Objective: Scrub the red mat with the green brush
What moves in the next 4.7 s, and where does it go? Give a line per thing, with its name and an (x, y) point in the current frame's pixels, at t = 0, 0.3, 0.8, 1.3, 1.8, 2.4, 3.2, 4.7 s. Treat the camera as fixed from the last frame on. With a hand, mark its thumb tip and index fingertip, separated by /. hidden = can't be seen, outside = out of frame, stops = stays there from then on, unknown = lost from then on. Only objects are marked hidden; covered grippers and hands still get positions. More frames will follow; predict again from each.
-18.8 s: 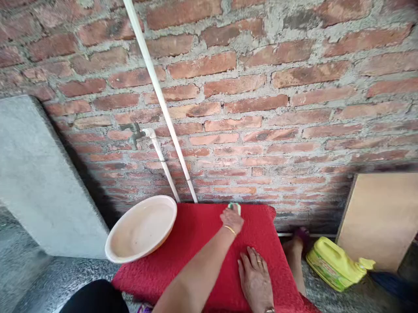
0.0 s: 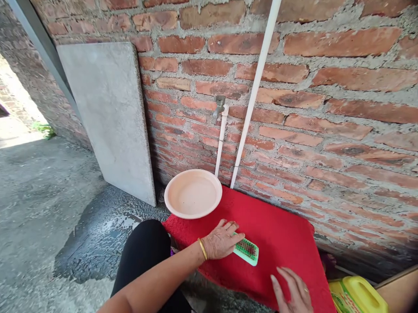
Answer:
green scrub brush: (246, 250) (243, 247) (223, 245) (284, 266) (256, 250) (232, 240) (231, 233) (261, 259)
left hand: (235, 248)/(244, 237) (215, 260)/(223, 228) (211, 265)/(218, 229) unknown

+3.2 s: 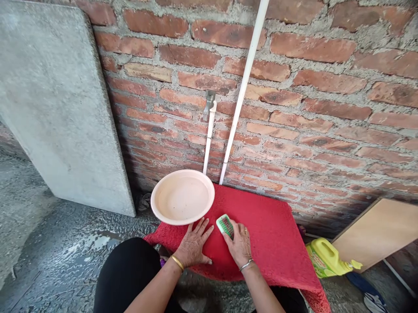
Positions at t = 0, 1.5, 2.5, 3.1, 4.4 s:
green scrub brush: (226, 228) (256, 245) (279, 246) (237, 240) (227, 233)
right hand: (227, 231)/(230, 221) (256, 249)/(262, 239) (276, 247)/(285, 241) (237, 247)/(240, 236) (228, 238)/(231, 229)

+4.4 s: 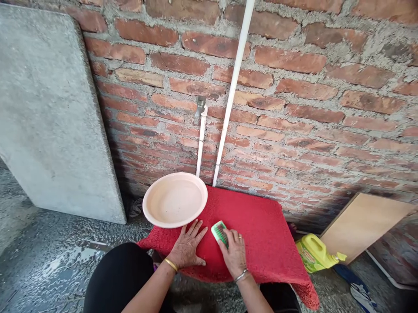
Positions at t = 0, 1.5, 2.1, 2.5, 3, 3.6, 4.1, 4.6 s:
green scrub brush: (221, 234) (215, 223) (220, 218) (272, 228) (231, 215) (214, 217) (254, 217) (218, 209)
right hand: (222, 238)/(224, 230) (217, 226)/(218, 220) (221, 222)/(222, 215) (268, 226)/(274, 223) (232, 219)/(233, 213) (216, 219)/(216, 213) (253, 218)/(256, 215) (220, 213)/(220, 208)

